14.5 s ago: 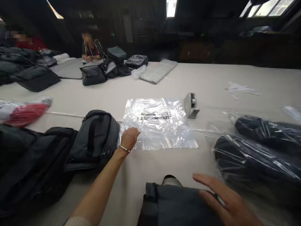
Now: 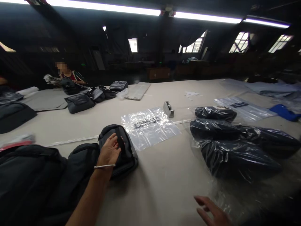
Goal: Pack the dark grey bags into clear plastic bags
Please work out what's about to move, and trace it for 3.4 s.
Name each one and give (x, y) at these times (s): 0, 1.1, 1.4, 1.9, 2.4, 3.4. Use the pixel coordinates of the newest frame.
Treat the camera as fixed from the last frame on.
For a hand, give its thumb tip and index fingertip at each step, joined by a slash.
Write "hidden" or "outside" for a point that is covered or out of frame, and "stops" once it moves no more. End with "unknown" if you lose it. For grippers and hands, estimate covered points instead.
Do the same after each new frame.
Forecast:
dark grey bag: (119, 151) (179, 191) (176, 187) (174, 184) (175, 194) (173, 191)
left hand: (117, 138)/(117, 134) (171, 171)/(172, 167) (173, 176)/(177, 180) (181, 176)/(179, 174) (185, 176)/(184, 172) (155, 161)/(151, 153)
right hand: (195, 207)/(190, 194) (190, 180)/(186, 166) (190, 189)/(185, 170) (192, 183)/(184, 165) (193, 183)/(190, 166) (190, 172)/(187, 164)

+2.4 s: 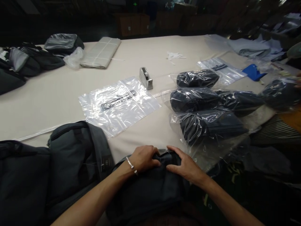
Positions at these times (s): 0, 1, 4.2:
dark grey bag: (148, 185) (149, 174) hidden
left hand: (160, 163)/(159, 155) (125, 153)/(122, 142) (119, 126)/(115, 127)
right hand: (169, 167)/(167, 147) (166, 154)/(164, 142) unknown

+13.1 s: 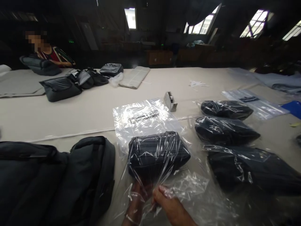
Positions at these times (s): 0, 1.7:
clear plastic bag: (159, 169) (162, 176)
left hand: (141, 176)/(148, 177) outside/(113, 210)
right hand: (155, 190)/(154, 202) outside/(195, 220)

